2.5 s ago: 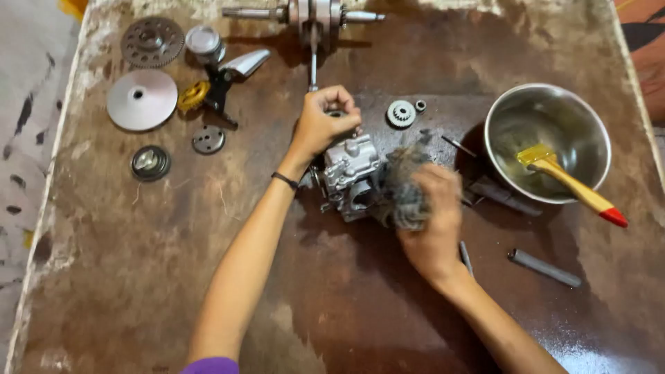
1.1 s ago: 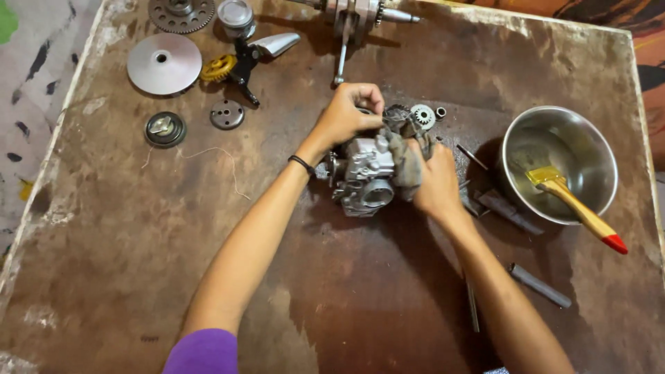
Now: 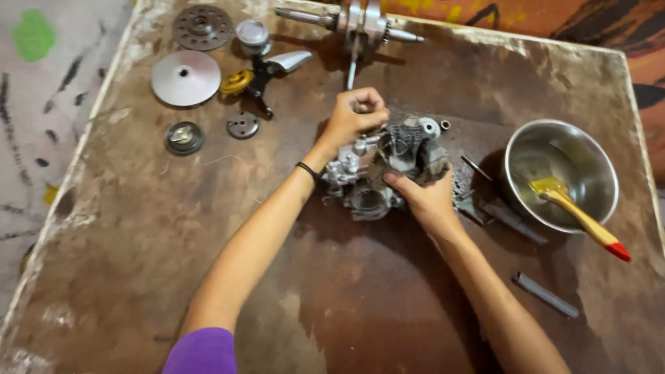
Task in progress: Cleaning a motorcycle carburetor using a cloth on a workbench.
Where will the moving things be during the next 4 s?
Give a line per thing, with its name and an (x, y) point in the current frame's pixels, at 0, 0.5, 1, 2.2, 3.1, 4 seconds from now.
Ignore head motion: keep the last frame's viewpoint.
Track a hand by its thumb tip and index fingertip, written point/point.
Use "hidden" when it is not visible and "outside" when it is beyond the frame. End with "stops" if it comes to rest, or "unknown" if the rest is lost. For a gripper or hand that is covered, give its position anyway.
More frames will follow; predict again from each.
silver metal carburetor: (362, 177) (394, 175) (407, 152) (358, 222) (361, 206) (372, 212)
dirty gray cloth: (416, 152) (456, 122) (465, 137) (379, 199) (406, 201) (413, 259)
left hand: (387, 113)/(380, 113) (359, 138)/(390, 113) (403, 207)/(376, 122) (368, 255)/(365, 231) (349, 183)/(348, 170) (364, 195)/(358, 172)
right hand: (389, 174)/(395, 151) (431, 142)/(439, 117) (471, 118)/(440, 113) (385, 229)/(395, 162) (410, 209)/(415, 200) (393, 265)/(423, 239)

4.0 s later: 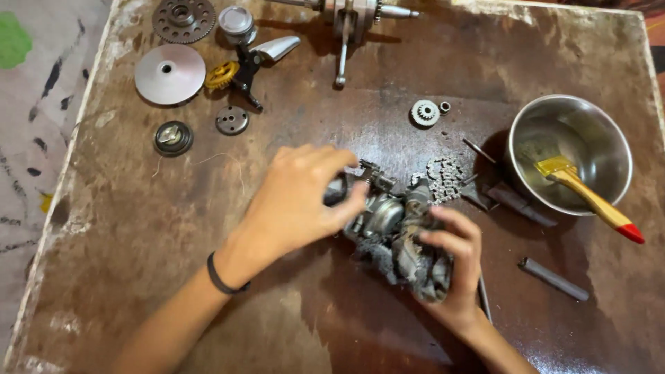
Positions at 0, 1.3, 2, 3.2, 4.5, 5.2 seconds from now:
silver metal carburetor: (369, 208) (371, 199) (379, 204) stops
dirty gray cloth: (414, 255) (412, 254) (406, 263) (400, 232) (422, 215) (405, 241)
left hand: (360, 190)/(352, 167) (332, 202)/(346, 185) (334, 206)/(347, 185) (339, 207)/(348, 185) (335, 197)/(345, 187) (337, 201)/(346, 186)
right hand: (394, 260)/(424, 235) (411, 277)/(420, 254) (401, 273)/(419, 241) (400, 256)/(422, 220) (416, 229)/(423, 193) (408, 239)/(427, 197)

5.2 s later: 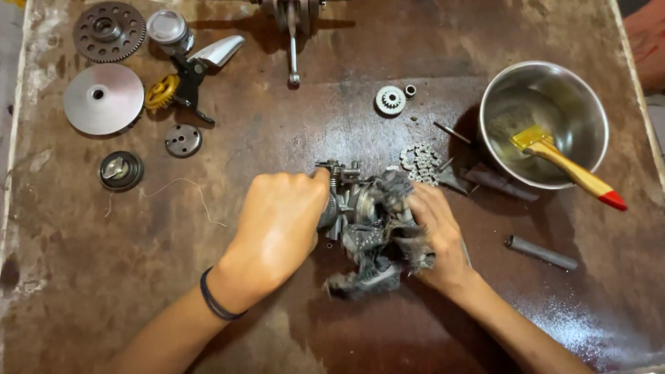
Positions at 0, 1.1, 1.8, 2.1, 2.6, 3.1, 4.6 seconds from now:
dirty gray cloth: (381, 239) (386, 179) (419, 143) (383, 202) (417, 187) (414, 182) (411, 270)
left hand: (300, 212)/(307, 194) (310, 212)/(319, 183) (304, 210)/(313, 195) (308, 202)/(315, 189) (303, 206)/(311, 189) (303, 210)/(311, 193) (309, 214)/(317, 199)
right hand: (385, 235)/(397, 189) (401, 198)/(396, 172) (410, 143)/(392, 139) (372, 227)/(370, 200) (405, 185)/(391, 176) (398, 183)/(389, 182) (409, 268)/(412, 243)

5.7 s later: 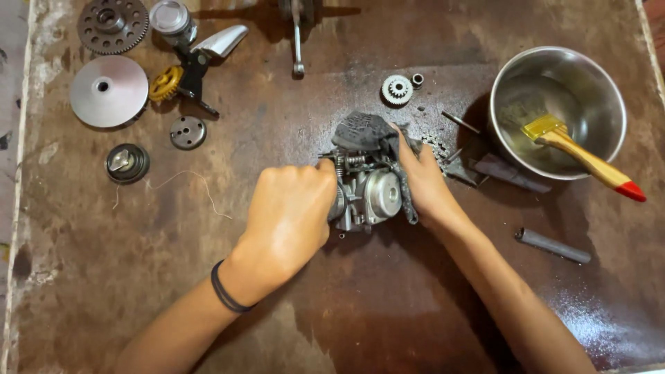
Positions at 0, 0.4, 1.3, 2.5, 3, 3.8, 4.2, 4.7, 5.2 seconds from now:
silver metal carburetor: (362, 193) (346, 193) (357, 181) (358, 175) stops
dirty gray cloth: (376, 140) (375, 194) (359, 239) (347, 245) (357, 258) (344, 256) (356, 251) (357, 235) (351, 239)
left hand: (307, 205)/(315, 186) (318, 195)/(320, 184) (319, 193)/(321, 190) (319, 186)/(321, 180) (315, 194)/(319, 176) (323, 192)/(320, 177) (314, 197)/(317, 182) (319, 193)/(321, 183) (319, 193)/(318, 179)
right hand: (403, 135)/(396, 150) (371, 262)/(372, 205) (369, 266)/(354, 206) (349, 269)/(356, 191) (362, 284)/(363, 203) (344, 280)/(350, 195) (359, 272)/(361, 184) (355, 262)/(359, 173) (350, 267)/(354, 178)

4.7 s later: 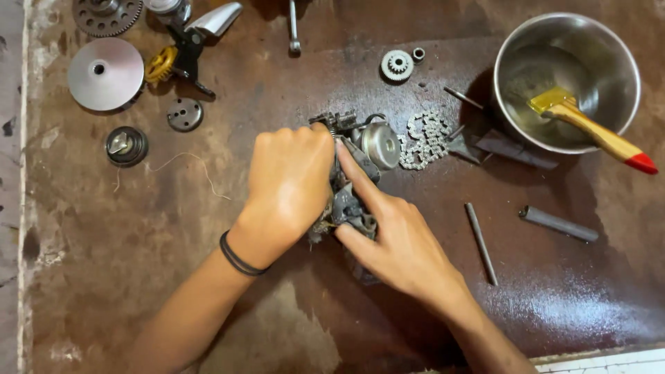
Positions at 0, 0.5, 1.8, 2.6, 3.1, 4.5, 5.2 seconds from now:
silver metal carburetor: (355, 149) (353, 150) (353, 152) (354, 153) (355, 157) (380, 136) (343, 103)
dirty gray cloth: (348, 211) (341, 215) (383, 257) (382, 222) (372, 238) (375, 179) (388, 152)
left hand: (311, 170)/(312, 159) (311, 169)/(309, 155) (306, 169)/(309, 162) (306, 170)/(310, 160) (305, 176)/(310, 161) (362, 145)/(357, 114) (335, 153)/(308, 120)
right hand: (346, 239)/(350, 147) (340, 243)/(344, 151) (396, 272)/(384, 197) (387, 227)/(379, 191) (381, 253)/(378, 202) (403, 216)/(388, 190) (397, 190)/(395, 154)

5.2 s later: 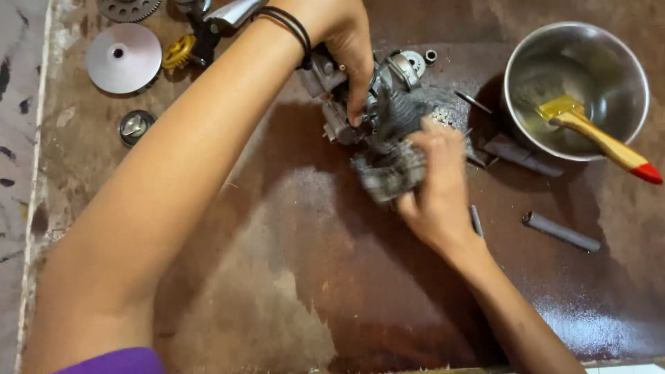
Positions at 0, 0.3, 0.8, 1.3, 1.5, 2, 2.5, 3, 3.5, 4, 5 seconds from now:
silver metal carburetor: (359, 93) (350, 83) (334, 83) (333, 85) (321, 83) (317, 77) (315, 89) (312, 86) (285, 184) (295, 191) (320, 212)
dirty gray cloth: (400, 145) (385, 177) (385, 149) (504, 78) (387, 91) (382, 124) (419, 84) (369, 58) (342, 158) (361, 188) (308, 188)
left hand: (347, 142)/(323, 110) (344, 119)/(316, 93) (331, 123)/(298, 95) (333, 121)/(296, 102) (330, 116)/(295, 99) (324, 111)/(297, 102) (318, 122)/(277, 108) (311, 138)/(298, 110) (299, 216)/(273, 166) (311, 239)/(243, 137) (343, 233)/(334, 181)
right hand: (406, 185)/(407, 147) (408, 203)/(401, 171) (373, 174)/(390, 144) (487, 96)/(496, 79) (400, 129)/(421, 84) (396, 143)/(418, 102) (419, 122)/(424, 83) (373, 54)/(361, 44) (353, 193)/(341, 128) (362, 228)/(358, 185) (334, 197)/(316, 158)

